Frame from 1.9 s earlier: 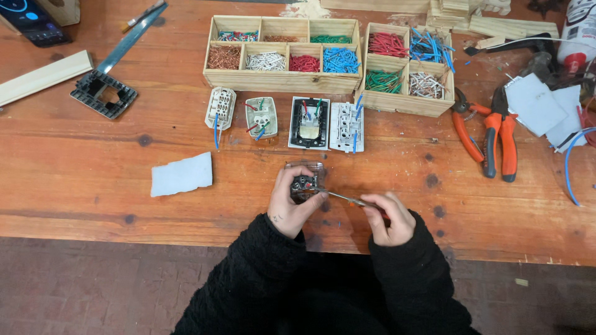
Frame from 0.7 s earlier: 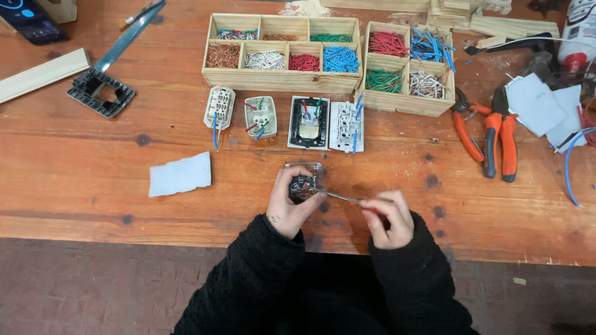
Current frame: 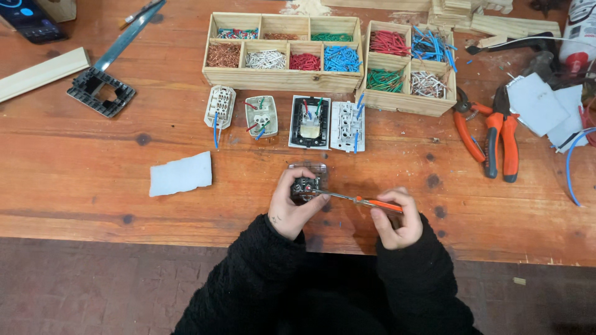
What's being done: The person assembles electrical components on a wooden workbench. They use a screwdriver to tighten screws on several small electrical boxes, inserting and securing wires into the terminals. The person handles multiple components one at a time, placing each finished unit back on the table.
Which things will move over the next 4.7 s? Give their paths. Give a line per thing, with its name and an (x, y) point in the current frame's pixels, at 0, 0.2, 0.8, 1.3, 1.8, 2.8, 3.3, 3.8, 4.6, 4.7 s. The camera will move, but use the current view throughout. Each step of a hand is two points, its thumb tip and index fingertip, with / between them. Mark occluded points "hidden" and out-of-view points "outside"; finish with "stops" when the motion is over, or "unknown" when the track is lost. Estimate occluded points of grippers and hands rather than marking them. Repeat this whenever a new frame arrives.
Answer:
right hand: (373, 208)/(379, 199) (374, 208)/(380, 201) (366, 207)/(367, 200) (387, 207)/(379, 203) (380, 208)/(377, 203) (370, 209)/(375, 200) (390, 215)/(375, 211) (391, 210)/(390, 205) (388, 208)/(391, 198) (384, 211)/(385, 206)

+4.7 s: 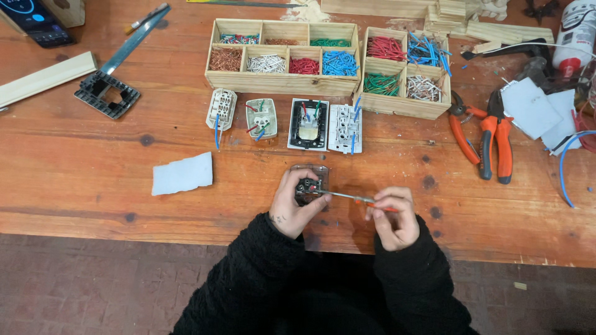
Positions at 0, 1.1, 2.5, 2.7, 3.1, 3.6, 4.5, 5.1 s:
dark translucent square socket: (309, 185) (311, 186) (327, 191) (329, 193) (332, 192) (325, 191) (335, 194) (349, 211)
short red wire: (313, 188) (325, 201) (447, 102) (436, 75) (422, 49) hidden hidden hidden
left hand: (330, 196)/(315, 177) (328, 200)/(321, 183) (343, 206)/(337, 185) (344, 206)/(340, 186) (345, 204)/(338, 182) (337, 203)/(317, 184) (340, 212)/(331, 174) (341, 212)/(348, 188)
right hand: (380, 209)/(381, 205) (336, 223)/(348, 211) (454, 107)/(457, 103) (443, 82)/(445, 77) (431, 56)/(434, 54) (408, 60)/(399, 35) (364, 200)/(346, 185) (360, 220)/(359, 201)

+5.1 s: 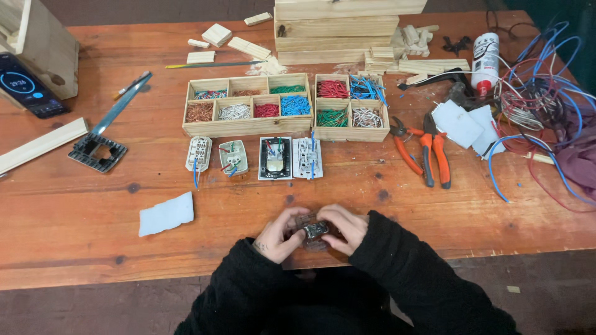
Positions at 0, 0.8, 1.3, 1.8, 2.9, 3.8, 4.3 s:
orange-handled screwdriver: hidden hidden hidden (405, 211) (403, 219) (404, 217) (382, 235)
dark translucent square socket: (314, 230) (335, 154) stops
white rectangular switch plate: (307, 158) (307, 158) (305, 158) (307, 160) (306, 190) stops
short white wire: hidden hidden hidden hidden hidden (292, 191) (301, 215)
short blue wire: (312, 171) (312, 171) (312, 171) (312, 171) (292, 205) stops
left hand: (305, 232)/(310, 209) (290, 217)/(292, 206) (290, 208)/(289, 197) (294, 173)/(305, 163) (291, 194)/(289, 196) (298, 187)/(292, 190) (303, 222)/(292, 209)
right hand: (319, 236)/(316, 219) (339, 160)/(338, 147) (330, 175)/(319, 167) (392, 208)/(389, 203) (410, 217)/(403, 212) (411, 215)/(403, 209) (360, 232)/(361, 225)

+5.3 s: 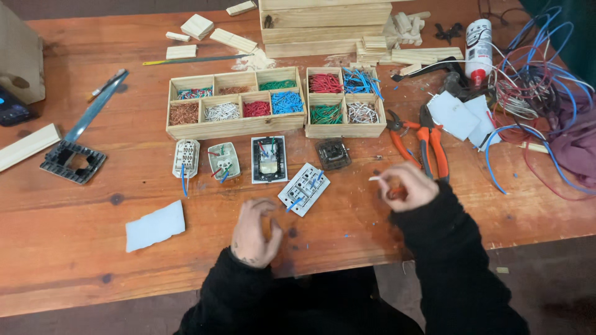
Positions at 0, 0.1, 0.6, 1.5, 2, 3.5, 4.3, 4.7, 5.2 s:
orange-handled screwdriver: (398, 191) (402, 154) (369, 112) (387, 203) (332, 219) (316, 217) stops
white rectangular switch plate: (304, 189) (304, 189) (303, 183) (289, 195) (281, 196) (275, 194) (283, 196) stops
short white wire: (377, 180) (382, 146) hidden hidden hidden hidden hidden hidden hidden
short blue wire: (293, 205) (293, 205) (292, 202) (272, 201) (264, 209) (261, 206) (269, 209) stops
short blue wire: (312, 184) (312, 184) (311, 180) (298, 185) (287, 188) (279, 182) (288, 187) stops
left hand: (272, 221)/(272, 206) (277, 225)/(273, 196) (308, 215)/(285, 184) (294, 212)/(272, 189) (289, 214)/(264, 191) (284, 209)/(260, 194) (293, 214)/(270, 196) stops
right hand: (381, 182)/(382, 176) (386, 147)/(390, 146) (363, 115)/(369, 110) (392, 186)/(384, 189) (348, 227)/(340, 214) (332, 226)/(332, 223) (349, 227)/(339, 224) (345, 228)/(341, 221) (340, 232)/(338, 229)

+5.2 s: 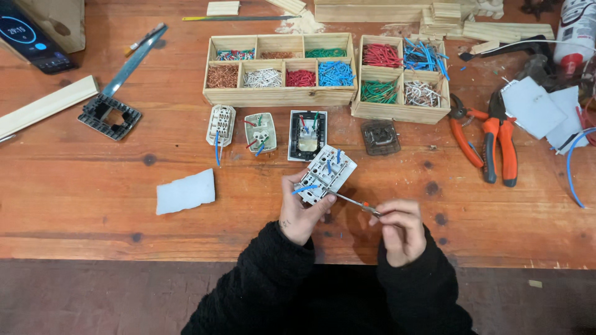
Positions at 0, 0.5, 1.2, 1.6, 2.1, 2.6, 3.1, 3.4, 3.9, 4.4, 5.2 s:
orange-handled screwdriver: (365, 207) (365, 204) hidden hidden hidden hidden hidden (409, 189) (370, 194) (362, 199) (364, 198)
short blue wire: (306, 188) (303, 186) (311, 195) (341, 196) (441, 142) hidden hidden hidden hidden hidden hidden
left hand: (333, 198)/(308, 174) (332, 195)/(306, 174) (331, 196)/(303, 174) (333, 193)/(302, 173) (335, 200)/(305, 175) (329, 199)/(308, 171) (327, 197)/(309, 169) (325, 195)/(306, 167) (323, 192)/(298, 162) stops
right hand: (390, 224)/(386, 220) (385, 218)/(385, 218) (312, 219)/(310, 196) (336, 193)/(326, 189) (446, 147)/(445, 132) (431, 46)/(433, 39) (455, 85)/(474, 74) (436, 200)/(437, 185) (395, 205)/(392, 194) (384, 205)/(377, 198) (385, 208)/(383, 199)

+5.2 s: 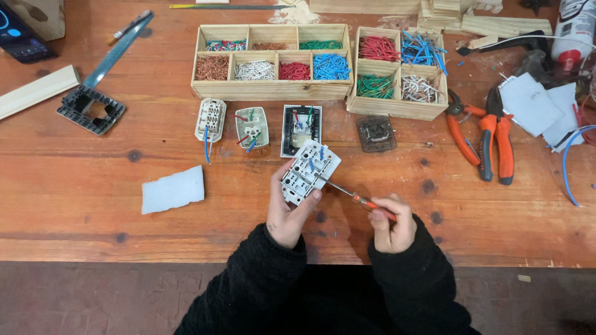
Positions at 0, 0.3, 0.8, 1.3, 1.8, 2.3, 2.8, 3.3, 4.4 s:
orange-handled screwdriver: (358, 198) (360, 198) (368, 200) (364, 202) (366, 205) (364, 195) (404, 208) hidden hidden
white rectangular switch plate: (310, 172) (313, 172) (316, 176) (318, 174) (318, 176) (314, 173) (314, 174) (314, 173) (322, 178)
short blue wire: (312, 166) (314, 166) (324, 173) (322, 170) (324, 174) (319, 170) (320, 171) (325, 177) hidden
left hand: (317, 191)/(292, 160) (319, 193)/(294, 161) (323, 198)/(298, 163) (321, 197)/(298, 162) (323, 199)/(301, 164) (320, 196)/(297, 163) (321, 195)/(295, 162) (326, 195)/(299, 163) (323, 198)/(308, 169)
right hand: (379, 209)/(377, 199) (387, 213)/(382, 202) (393, 209)/(393, 204) (385, 217)/(380, 218) (396, 215)/(394, 210) (387, 212)/(392, 209) (433, 212)/(443, 194) (326, 183)/(326, 178) (437, 44)/(438, 28)

